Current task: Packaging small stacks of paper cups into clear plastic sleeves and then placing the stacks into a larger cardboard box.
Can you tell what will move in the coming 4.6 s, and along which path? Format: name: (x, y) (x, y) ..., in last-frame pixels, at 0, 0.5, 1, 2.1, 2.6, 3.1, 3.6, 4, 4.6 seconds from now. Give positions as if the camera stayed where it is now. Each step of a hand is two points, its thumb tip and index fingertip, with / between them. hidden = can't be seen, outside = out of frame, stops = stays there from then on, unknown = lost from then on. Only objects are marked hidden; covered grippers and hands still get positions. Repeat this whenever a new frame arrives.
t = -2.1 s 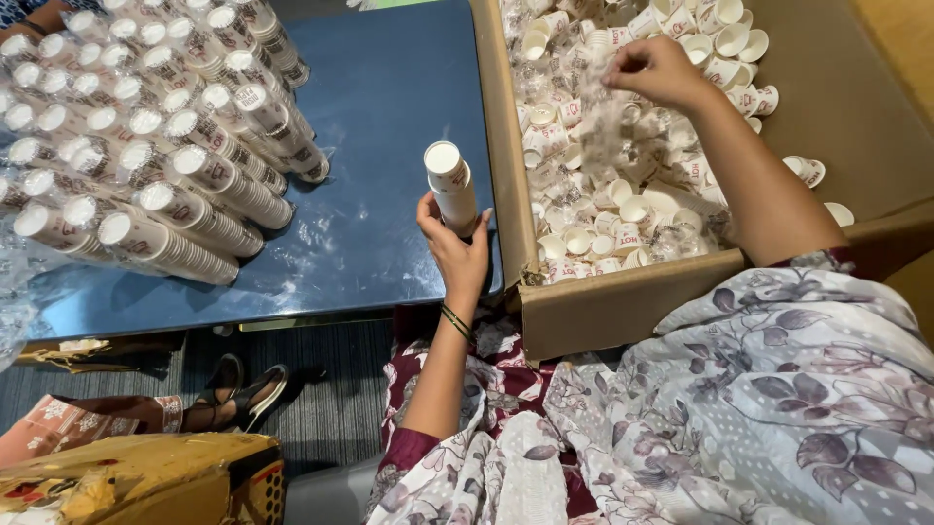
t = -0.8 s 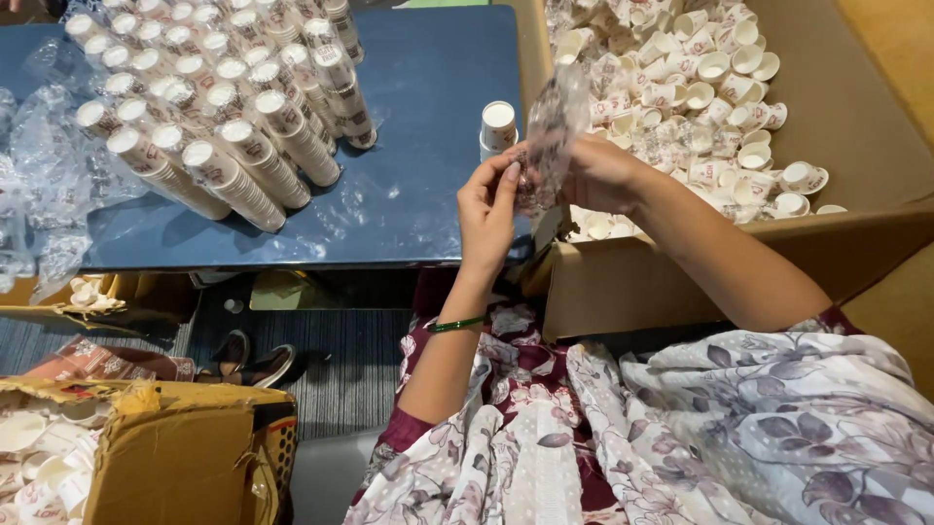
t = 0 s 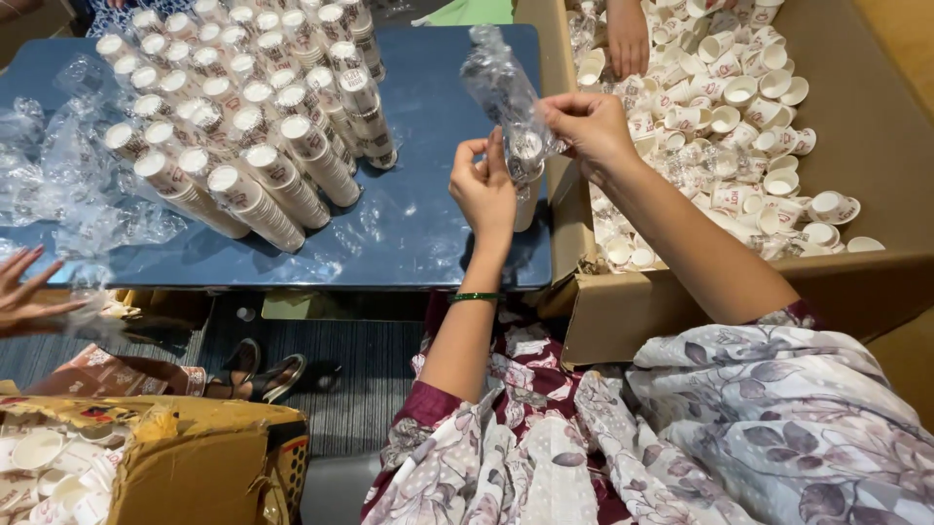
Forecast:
tall stack of paper cups: (525, 190) (506, 167) (514, 201) (547, 231) (543, 247) (501, 281) (508, 283) (519, 252) (524, 263)
clear plastic sleeve: (508, 102) (501, 155) (513, 202) (546, 233) (543, 249) (502, 283) (509, 284) (520, 253) (525, 264)
left hand: (499, 130)/(497, 145) (487, 185)/(484, 199) (465, 187)/(466, 193) (436, 193)/(446, 194) (470, 176)/(496, 187) (456, 172)/(494, 214) (495, 192)/(509, 207) (449, 187)/(472, 200) (455, 195)/(473, 196)
right hand: (542, 108)/(538, 108) (515, 165)/(518, 161) (480, 164)/(486, 177) (514, 112)/(498, 135) (508, 129)/(503, 145) (474, 167)/(484, 172) (479, 152)/(487, 159) (484, 150)/(484, 159) (476, 155)/(485, 152)

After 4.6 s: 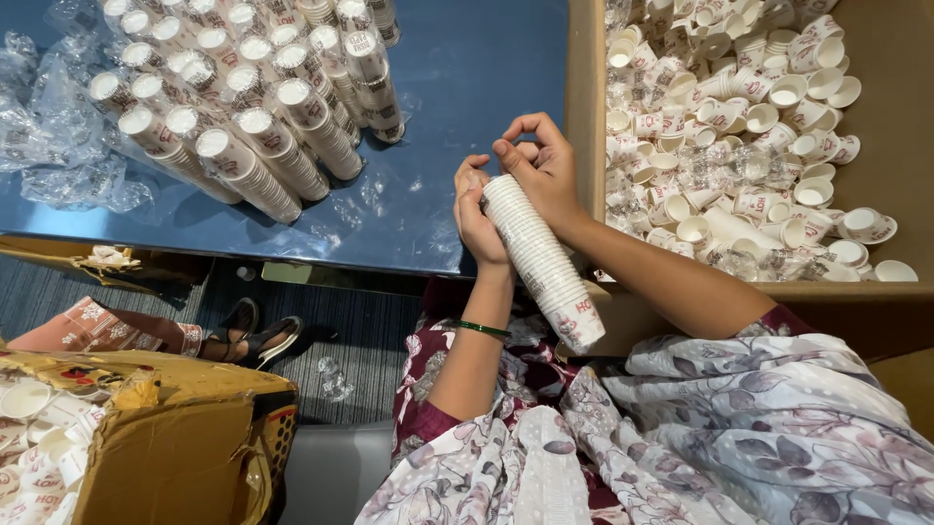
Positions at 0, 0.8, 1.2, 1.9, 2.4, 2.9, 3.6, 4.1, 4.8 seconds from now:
tall stack of paper cups: (543, 262) (539, 265) (473, 204) (466, 144) (348, 210) (311, 168) stops
clear plastic sleeve: (543, 262) (539, 265) (473, 204) (463, 142) (348, 210) (311, 168) stops
left hand: (472, 182)/(491, 185) (493, 163)/(512, 195) (403, 188)/(434, 187) (435, 185)/(424, 177) (380, 206)/(340, 211) (362, 193)/(312, 215) (604, 198)/(593, 187) (632, 268)/(633, 275) (632, 270)/(632, 278)
right hand: (499, 142)/(508, 140) (497, 142)/(508, 134) (468, 208)/(458, 171) (472, 196)/(469, 163) (466, 218)/(457, 172) (467, 222)/(460, 181) (656, 135)/(655, 124) (626, 230)/(608, 206) (642, 146)/(654, 130)

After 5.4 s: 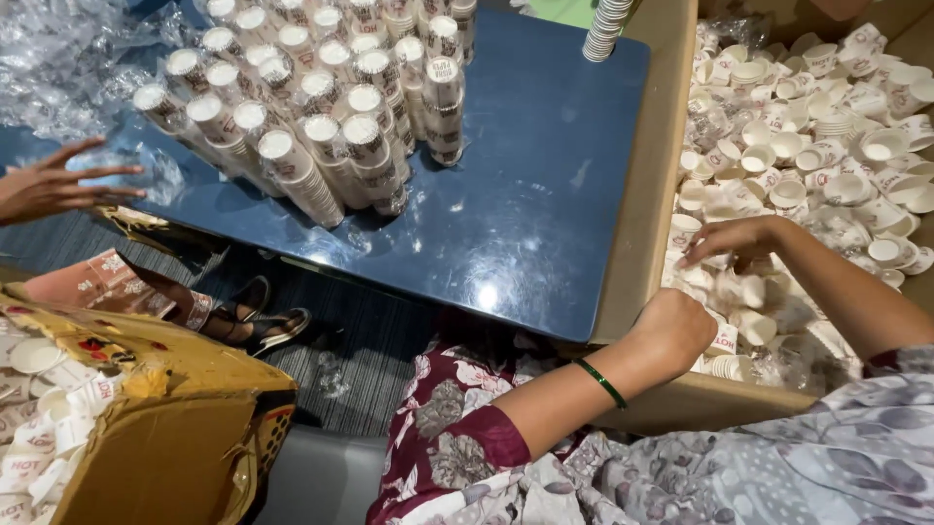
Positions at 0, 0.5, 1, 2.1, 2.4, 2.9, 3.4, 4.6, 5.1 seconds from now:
short stack of paper cups: hidden hidden (717, 243) (712, 227) (705, 220) (719, 242) (715, 272) (689, 234) (700, 218)
left hand: (689, 335)/(685, 339) (692, 330)/(688, 333) (698, 291)/(712, 248) (730, 243)/(697, 203) (723, 239)/(675, 191) (737, 254)/(709, 213) (745, 280)/(706, 267) (693, 222)/(675, 209) (711, 234)/(687, 196)
right hand: (686, 261)/(696, 240) (671, 290)/(678, 279) (729, 266)/(712, 230) (738, 194)/(715, 174) (724, 201)/(700, 172) (705, 215)/(688, 193) (660, 282)/(657, 269) (723, 251)/(710, 218) (693, 227)/(684, 213)

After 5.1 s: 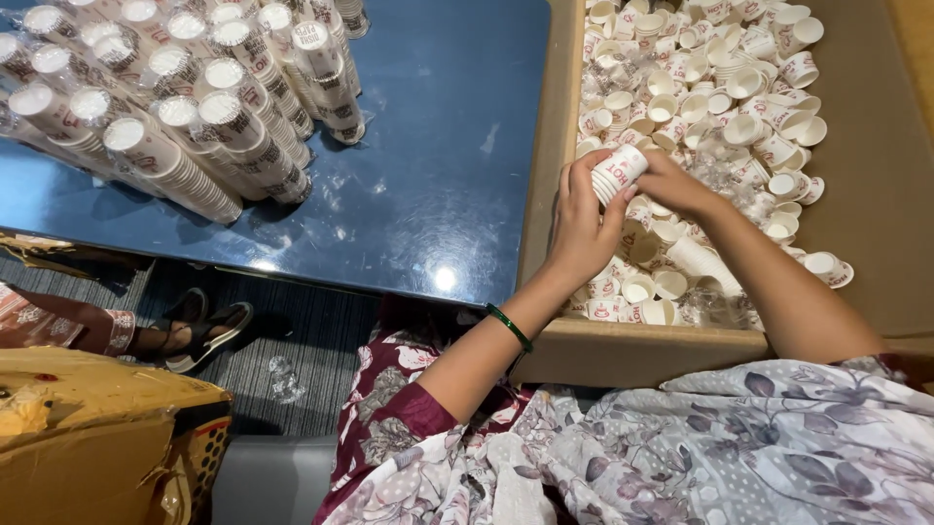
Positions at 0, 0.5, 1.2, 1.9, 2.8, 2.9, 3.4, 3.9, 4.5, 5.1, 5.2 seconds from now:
short stack of paper cups: (617, 174) (632, 182) (637, 186) (618, 173) (638, 192) (639, 192) (612, 170) (615, 175) (638, 194) stops
white paper cup with red print: (625, 166) (641, 176) (646, 180) (622, 168) hidden hidden hidden hidden hidden hidden hidden
white paper cup with red print: hidden hidden hidden (642, 145) (649, 185) (651, 184) (624, 159) hidden hidden hidden hidden
white paper cup with red print: hidden hidden hidden hidden hidden hidden (653, 113) (627, 159) (647, 182) stops
left hand: (629, 189)/(603, 153) (636, 202)/(622, 161) (637, 208)/(628, 165) (629, 186)/(602, 149) (642, 205)/(626, 168) (644, 205)/(627, 166) (615, 176)/(598, 148) (623, 181)/(600, 146) (648, 198)/(628, 176) (649, 202)/(630, 182) (653, 204)/(633, 183)
right hand: (620, 188)/(611, 175) (590, 294)/(580, 282) (598, 281)/(584, 275) (679, 145)/(659, 112) (578, 274)/(562, 245) (598, 210)/(577, 203) (637, 139)/(624, 115) (634, 188)/(584, 149) (607, 221)/(603, 216) (608, 198)/(605, 190) (610, 197)/(608, 188)

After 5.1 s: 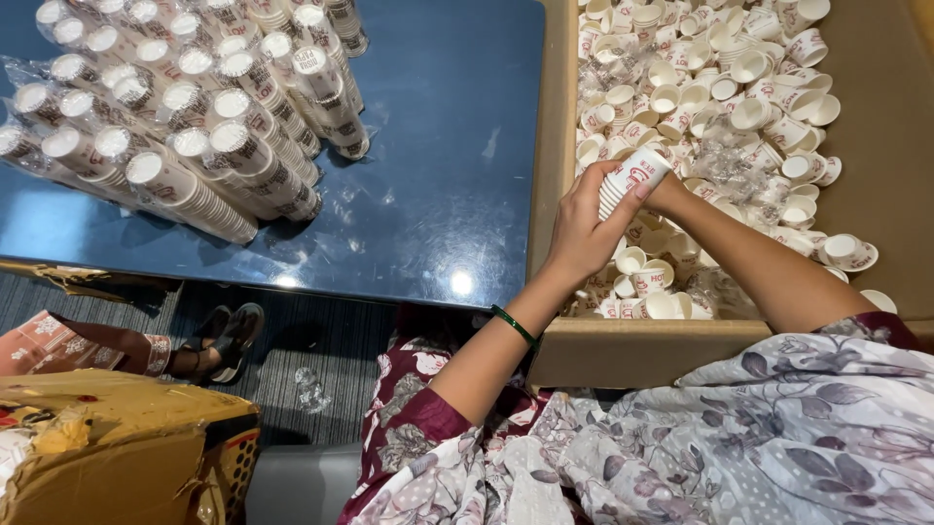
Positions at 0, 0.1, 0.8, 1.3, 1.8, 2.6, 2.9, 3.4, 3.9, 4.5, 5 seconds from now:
short stack of paper cups: (632, 184) (634, 183) (619, 183) (656, 211) (683, 223) (678, 219) (671, 213) (663, 207) (672, 212) (653, 199) (643, 199)
white paper cup with red print: hidden hidden (646, 146) (666, 200) (697, 213) (691, 209) (681, 201) hidden hidden hidden hidden
white paper cup with red print: hidden hidden hidden hidden hidden hidden (687, 163) (677, 185) (683, 199) (663, 185) hidden
white paper cup with red print: hidden hidden hidden hidden hidden hidden (729, 207) (725, 225) (726, 169) (700, 134) (651, 181)
left hand: (642, 187)/(622, 169) (645, 189)/(625, 169) (632, 184)/(610, 163) (668, 226)/(644, 185) (693, 240)/(672, 198) (688, 236)/(667, 194) (686, 226)/(664, 194) (689, 221)/(644, 180) (689, 232)/(649, 197) (666, 210)/(631, 182) (668, 206)/(623, 157)
right hand: (611, 187)/(608, 179) (613, 185)/(610, 176) (711, 132)/(694, 131) (675, 152)/(669, 154) (708, 232)/(714, 217) (656, 232)/(661, 230) (684, 170)/(669, 176) (678, 211)/(651, 184) (818, 107)/(763, 95) (709, 135)/(686, 108) (668, 186)/(624, 150)

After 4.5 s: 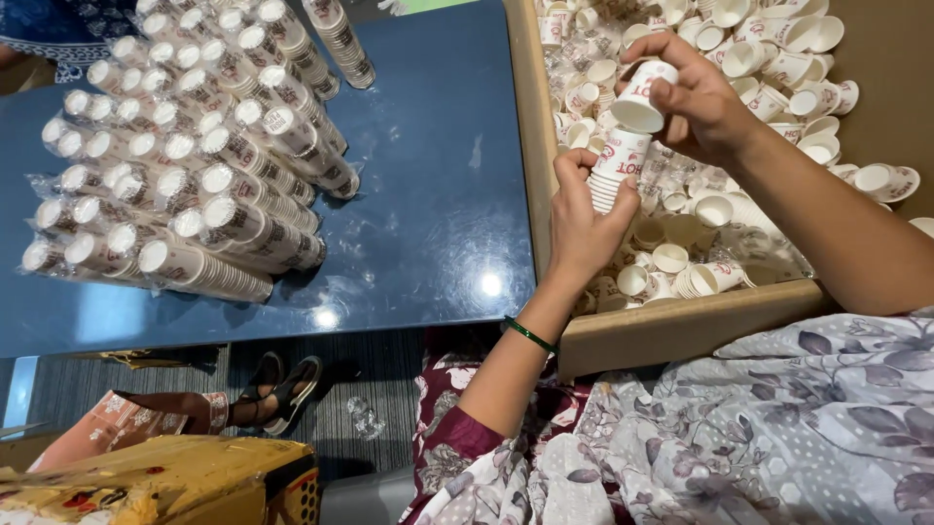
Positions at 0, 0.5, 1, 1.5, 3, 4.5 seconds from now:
short stack of paper cups: (616, 171) (607, 173) (591, 171) (599, 170) (618, 170) (616, 168)
white paper cup with red print: (645, 96) (610, 153) (593, 145) (604, 143) hidden hidden
white paper cup with red print: hidden hidden hidden (622, 71) (626, 137) (625, 132)
white paper cup with red print: hidden hidden hidden (654, 66) (631, 97) (639, 81)
left hand: (632, 179)/(591, 159) (631, 175)/(578, 136) (601, 163)/(588, 151) (612, 165)/(601, 150) (624, 173)/(607, 146) (618, 172)/(603, 140)
right hand: (652, 96)/(626, 74) (627, 155)/(579, 129) (588, 191)/(572, 181) (646, 76)/(639, 51) (688, 85)/(670, 92) (652, 92)/(606, 92)

